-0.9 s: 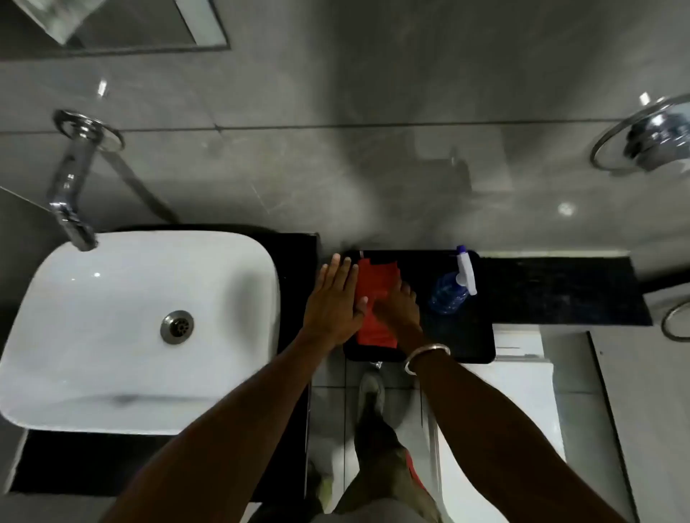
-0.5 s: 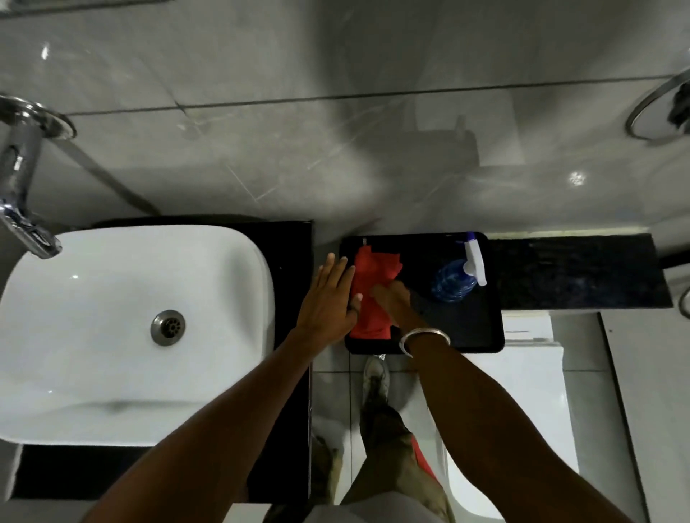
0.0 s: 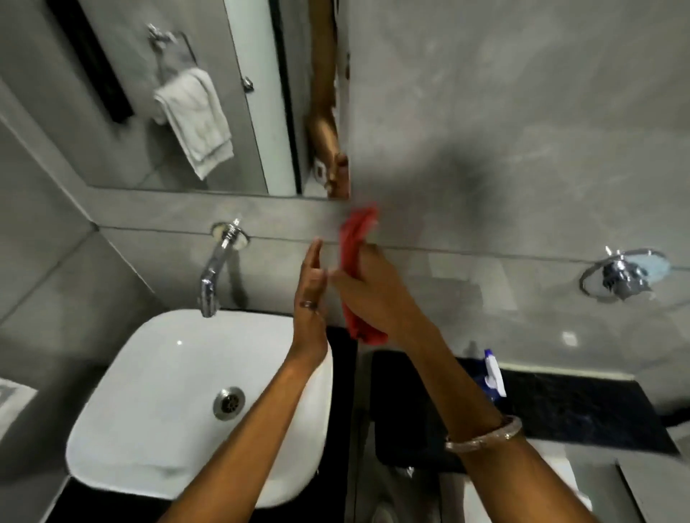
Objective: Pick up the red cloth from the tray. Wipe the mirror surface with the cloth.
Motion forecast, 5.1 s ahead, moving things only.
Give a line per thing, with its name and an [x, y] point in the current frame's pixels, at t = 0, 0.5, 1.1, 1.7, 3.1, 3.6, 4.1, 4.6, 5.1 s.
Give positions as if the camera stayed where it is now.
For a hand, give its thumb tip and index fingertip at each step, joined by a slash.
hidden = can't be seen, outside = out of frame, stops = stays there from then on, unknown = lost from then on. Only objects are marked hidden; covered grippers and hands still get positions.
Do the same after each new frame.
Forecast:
red cloth: [358, 270] outside outside outside outside outside [317, 171] outside outside
left hand: [314, 268]/[318, 247] outside unknown
right hand: [333, 272]/[341, 274] outside unknown

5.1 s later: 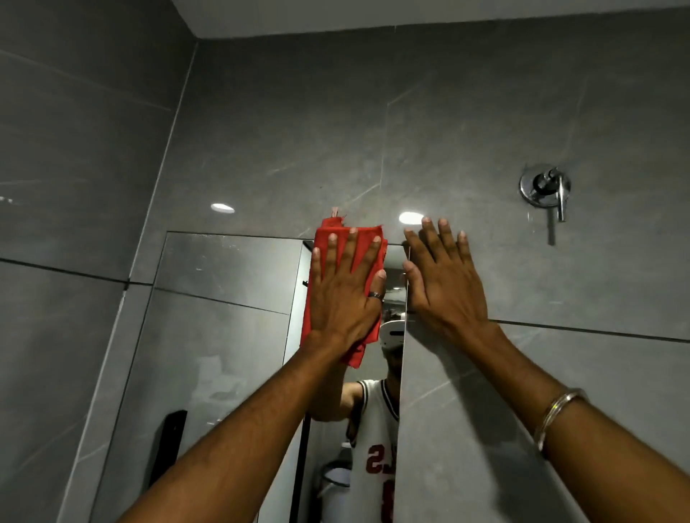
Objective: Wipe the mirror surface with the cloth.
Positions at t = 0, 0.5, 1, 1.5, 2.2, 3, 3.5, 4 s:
red cloth: [345, 286] [287, 286] [206, 278] [177, 292] [111, 520] outside outside [369, 302]
left hand: [379, 277]/[367, 237] [319, 279]/[307, 240] [223, 261]/[212, 228] [193, 275]/[180, 245] [142, 502]/[132, 458] outside outside [406, 293]/[388, 255]
right hand: [407, 263]/[413, 227] [354, 252]/[355, 216] [271, 258]/[276, 221] [234, 298]/[239, 256] [167, 513]/[179, 449] outside/[287, 494] [416, 506]/[420, 440] [418, 356]/[427, 309]

